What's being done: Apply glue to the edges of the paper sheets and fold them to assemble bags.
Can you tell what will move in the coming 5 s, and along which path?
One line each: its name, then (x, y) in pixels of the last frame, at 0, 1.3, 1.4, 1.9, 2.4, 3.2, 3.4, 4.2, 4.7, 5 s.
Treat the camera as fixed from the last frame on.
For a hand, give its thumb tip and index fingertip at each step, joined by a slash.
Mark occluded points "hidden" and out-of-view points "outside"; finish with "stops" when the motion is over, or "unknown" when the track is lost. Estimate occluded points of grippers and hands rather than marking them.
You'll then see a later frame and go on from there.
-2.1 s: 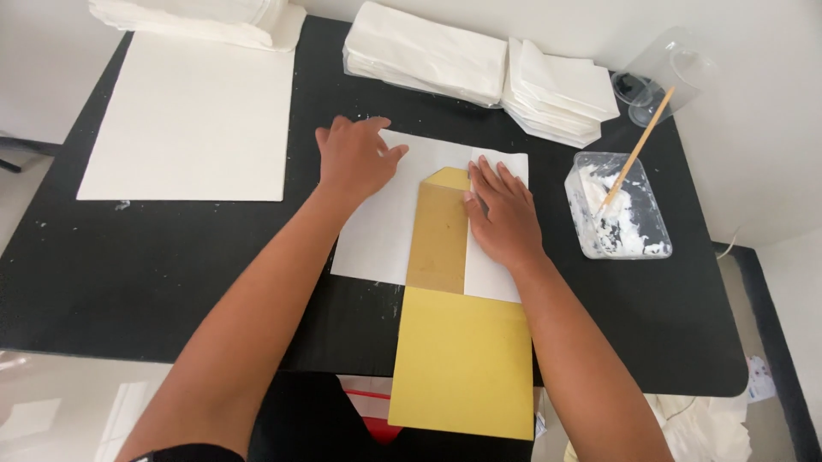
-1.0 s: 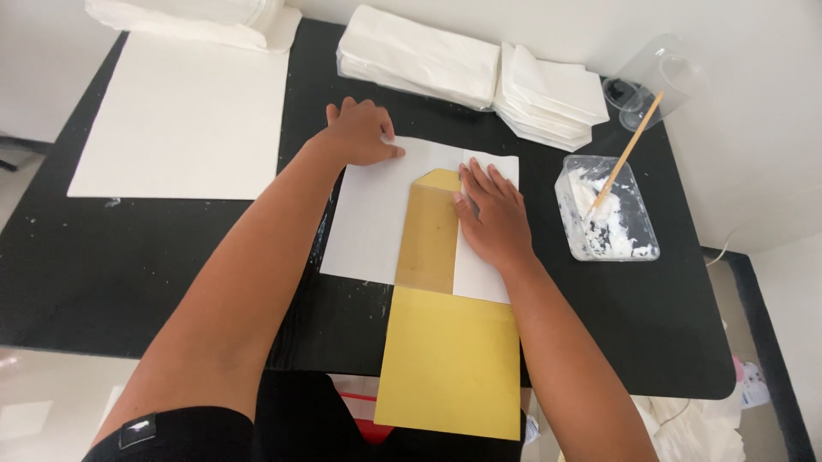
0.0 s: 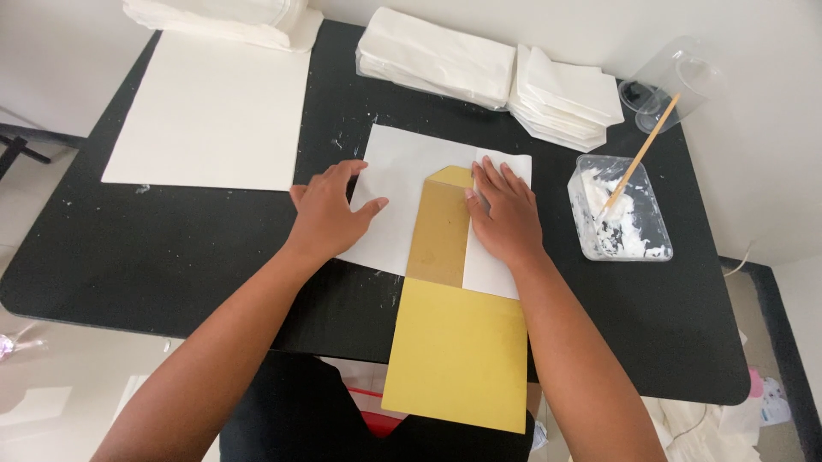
white paper sheet folded into a bag: (421, 212) (467, 209) (473, 208) (478, 216) (478, 217) (475, 218) (475, 216) (473, 210) stops
left hand: (380, 205)/(363, 168) (471, 210)/(478, 150) (477, 221)/(488, 161) (482, 240)/(496, 194) (478, 242)/(479, 194) (481, 241)/(476, 191) (480, 241)/(475, 191) (474, 231)/(456, 194) (470, 221)/(451, 183) (471, 233)/(452, 205)
right hand: (468, 190)/(474, 167) (484, 183)/(485, 159) (487, 186)/(485, 162) (498, 183)/(500, 154) (501, 176)/(501, 155) (486, 170)/(486, 157) (484, 171)/(483, 157) (411, 164)/(424, 159) (401, 171)/(422, 164) (402, 161)/(421, 157)

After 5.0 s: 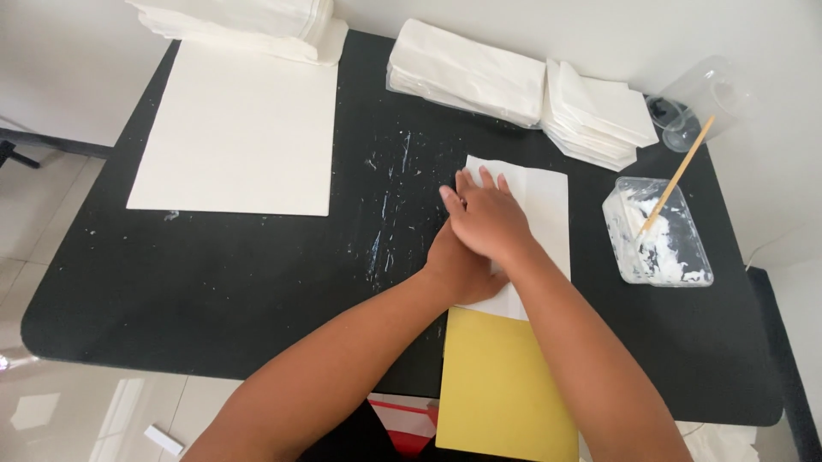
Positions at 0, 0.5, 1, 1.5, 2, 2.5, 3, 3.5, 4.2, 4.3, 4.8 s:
white paper sheet folded into a bag: (521, 236) (509, 239) (520, 243) (539, 251) (537, 251) (544, 256) stops
yellow cardboard template: (498, 334) (498, 334) (516, 338) (535, 347) stops
left hand: (525, 266)/(498, 232) (516, 260)/(512, 226) (518, 266)/(518, 215) (534, 273)/(529, 222) (534, 272)/(528, 222) (523, 237)/(497, 186) (486, 253)/(487, 216) (485, 246)/(485, 207) (508, 376)/(484, 306) (498, 344)/(479, 280) (486, 311)/(501, 260)
right hand: (447, 188)/(460, 180) (483, 235)/(487, 198) outside/(509, 422) (567, 440)/(569, 409) (537, 361)/(539, 312) (545, 358)/(541, 316) (546, 361)/(542, 317) (545, 359)/(541, 317) (548, 359)/(570, 298) (546, 359)/(571, 299) (547, 358)/(545, 314)

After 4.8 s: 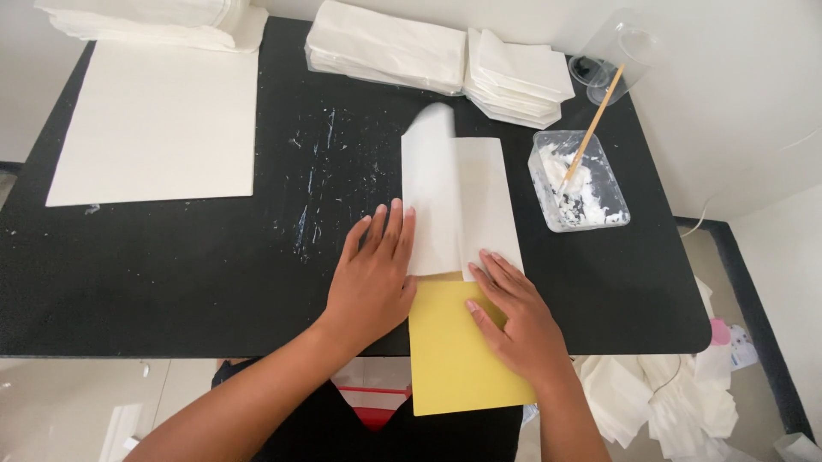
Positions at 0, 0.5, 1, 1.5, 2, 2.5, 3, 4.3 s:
white paper sheet folded into a bag: (460, 208) (435, 207) (429, 203) (429, 199) (432, 200) (430, 200) (429, 201) (417, 205)
wooden-handled glue brush: (592, 127) (592, 127) (592, 127) (593, 123) (667, 83) (677, 84) (692, 114) (490, 125)
left hand: (408, 267)/(411, 214) (462, 283)/(456, 268) (454, 272)/(467, 250) (466, 267)/(471, 237) (467, 266)/(474, 235) (468, 264)/(471, 240) (468, 266)/(471, 239) (478, 284)/(471, 246)
right hand: (471, 304)/(468, 265) (480, 297)/(468, 272) (572, 162)/(575, 186) (579, 142)/(583, 158) (628, 113)/(626, 122) (628, 121)/(625, 120) (665, 130)/(660, 121) (445, 150)/(451, 141)

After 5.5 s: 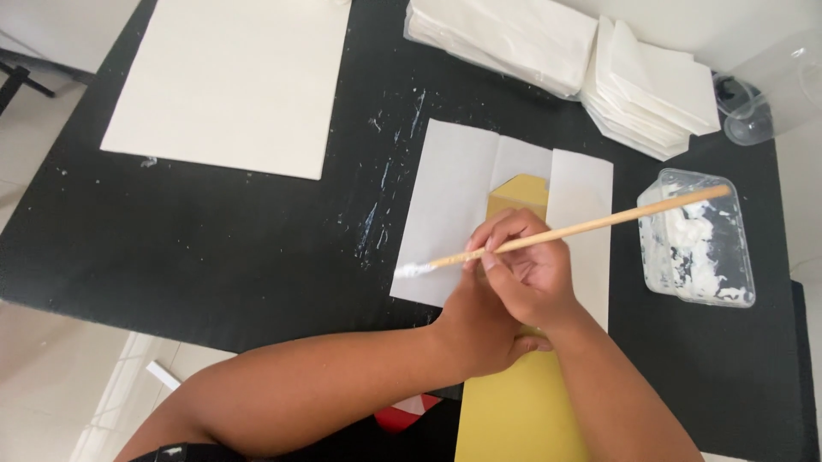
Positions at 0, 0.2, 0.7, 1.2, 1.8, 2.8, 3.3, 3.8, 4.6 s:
wooden-handled glue brush: (565, 231) (561, 235) (551, 254) (552, 242) (593, 195) (554, 248) (560, 233) (570, 233) (559, 230)
left hand: (552, 342)/(539, 269) (549, 342)/(541, 268) (529, 344)/(543, 297) (539, 337)/(553, 299) (557, 332)/(555, 291) (488, 329)/(507, 314) (553, 320)/(557, 267) (556, 329)/(554, 272) (550, 325)/(538, 276)
right hand: (480, 252)/(486, 251) (478, 256)/(481, 257) (469, 279)/(469, 281) (474, 270)/(479, 273) (530, 214)/(536, 198) (472, 274)/(469, 273) (471, 251)/(477, 243) (476, 249)/(486, 241) (470, 244)/(476, 232)

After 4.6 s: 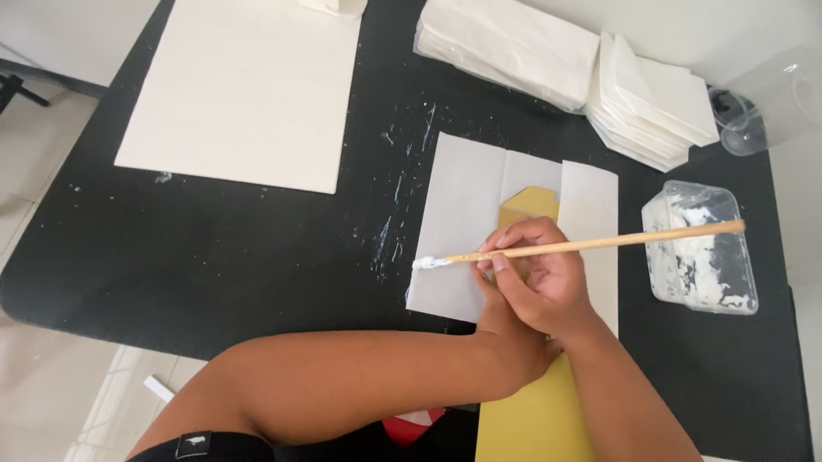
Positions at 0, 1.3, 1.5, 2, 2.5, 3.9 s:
wooden-handled glue brush: (581, 245) (545, 153) (533, 159) (540, 162) (524, 168) (577, 163)
left hand: (563, 335)/(548, 286) (563, 341)/(556, 279) (564, 339)/(575, 279) (567, 341)/(558, 280) (566, 340)/(577, 279) (566, 342)/(558, 284)
right hand: (491, 259)/(497, 247) (476, 194)/(484, 193) (470, 200)/(479, 198) (480, 199)/(487, 195) (466, 208)/(472, 203) (496, 184)/(503, 180)

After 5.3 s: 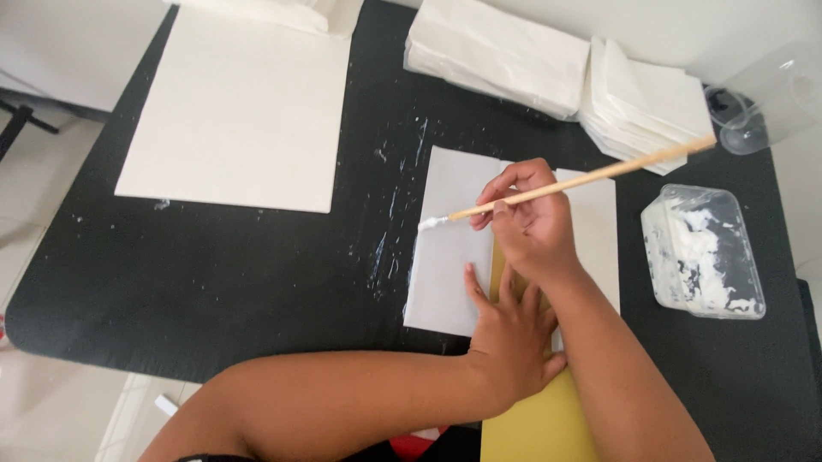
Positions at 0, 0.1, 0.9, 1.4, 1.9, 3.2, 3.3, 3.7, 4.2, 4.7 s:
wooden-handled glue brush: (568, 184) (569, 187) (575, 182) (575, 185) (566, 180) (570, 183) (567, 186) (572, 114) (482, 82) (487, 80)
right hand: (490, 201)/(495, 193) (492, 199)/(495, 191) (498, 194)/(506, 183) (492, 200)/(504, 185) (491, 188)/(501, 176) (491, 182)/(505, 168) (491, 176)/(504, 164) (504, 151)/(520, 137) (451, 118)/(447, 95) (449, 121)/(457, 118)

